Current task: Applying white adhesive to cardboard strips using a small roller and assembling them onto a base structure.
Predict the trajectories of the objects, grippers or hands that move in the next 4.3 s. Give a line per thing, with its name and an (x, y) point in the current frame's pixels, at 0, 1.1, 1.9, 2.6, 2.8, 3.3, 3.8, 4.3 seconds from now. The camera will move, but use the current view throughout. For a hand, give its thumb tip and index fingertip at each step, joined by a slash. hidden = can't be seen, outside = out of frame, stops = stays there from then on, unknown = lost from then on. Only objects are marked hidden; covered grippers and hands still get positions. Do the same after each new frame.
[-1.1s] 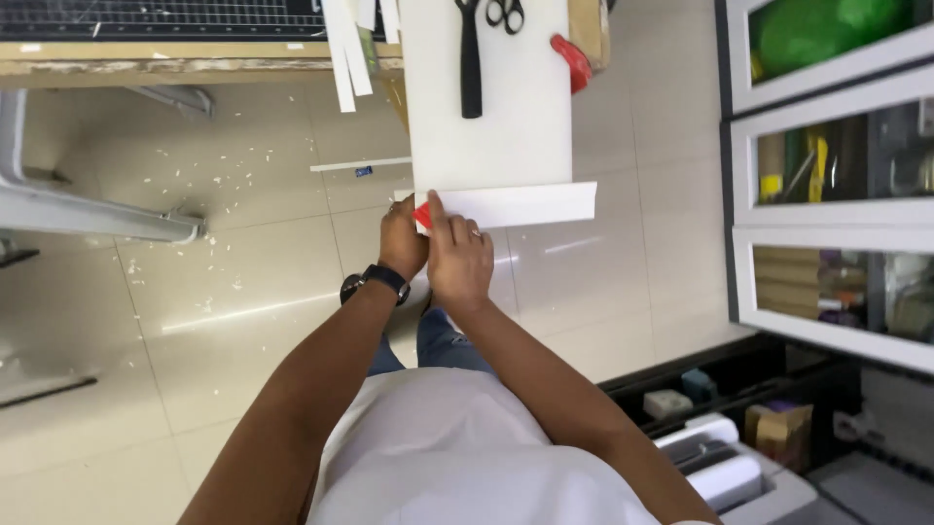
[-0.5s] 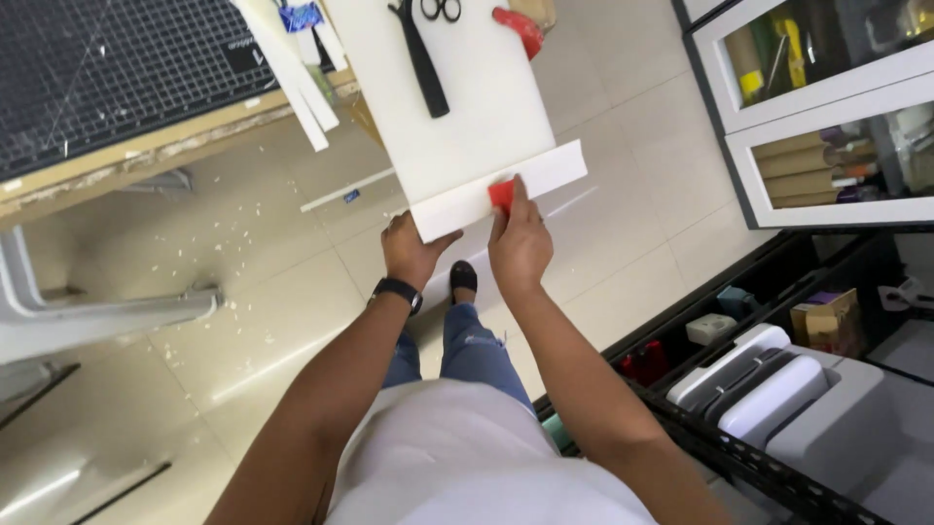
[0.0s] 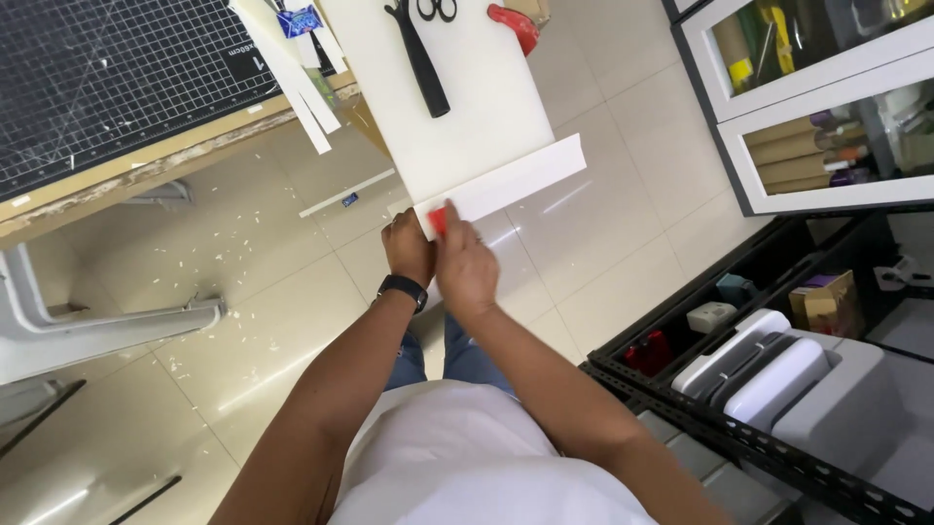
red plastic scraper: (438, 220) (446, 211) (460, 204) (560, 170) (554, 154) (561, 158) (576, 165) (552, 149)
wide white cardboard strip: (501, 187) (476, 196) (478, 194) (483, 190) stops
left hand: (436, 230)/(426, 222) (437, 239)/(412, 231) (437, 237)/(413, 226) (536, 212)/(535, 189) (531, 200)/(532, 183) (534, 195)/(531, 179) (533, 197)/(533, 179) (530, 195)/(524, 178)
right hand: (438, 235)/(450, 205) (466, 228)/(453, 196) (477, 226)/(464, 190) (574, 169)/(556, 159) (569, 157)/(553, 143) (575, 158)/(560, 147) (585, 170)/(574, 154) (563, 149)/(548, 140)

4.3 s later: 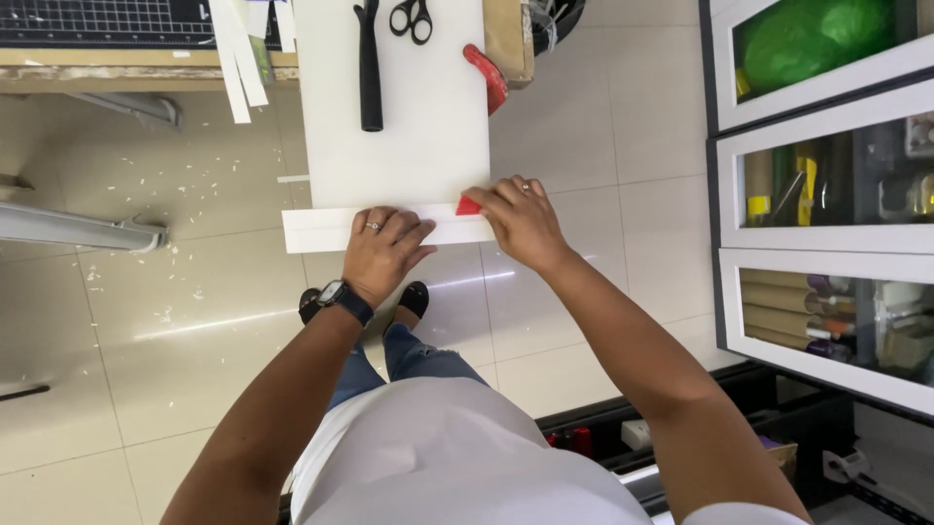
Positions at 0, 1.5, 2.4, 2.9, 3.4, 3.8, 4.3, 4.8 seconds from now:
red plastic scraper: (468, 206) (436, 211) (357, 214) (311, 218) (385, 223) (468, 220) (468, 222) (490, 225)
wide white cardboard strip: (387, 226) (375, 225) (407, 222) (415, 227) (412, 225) (404, 224) (400, 224) (411, 221)
left hand: (433, 244)/(433, 224) (366, 248)/(305, 203) (379, 252)/(337, 210) (374, 249)/(342, 215) (357, 256)/(344, 225) (344, 256)/(333, 234) (342, 253)/(331, 229) (355, 248)/(342, 220)
right hand: (481, 211)/(467, 195) (450, 216)/(436, 195) (369, 220)/(356, 198) (327, 226)/(304, 199) (387, 245)/(396, 230) (467, 236)/(485, 227) (469, 245)/(481, 213) (485, 239)/(514, 218)

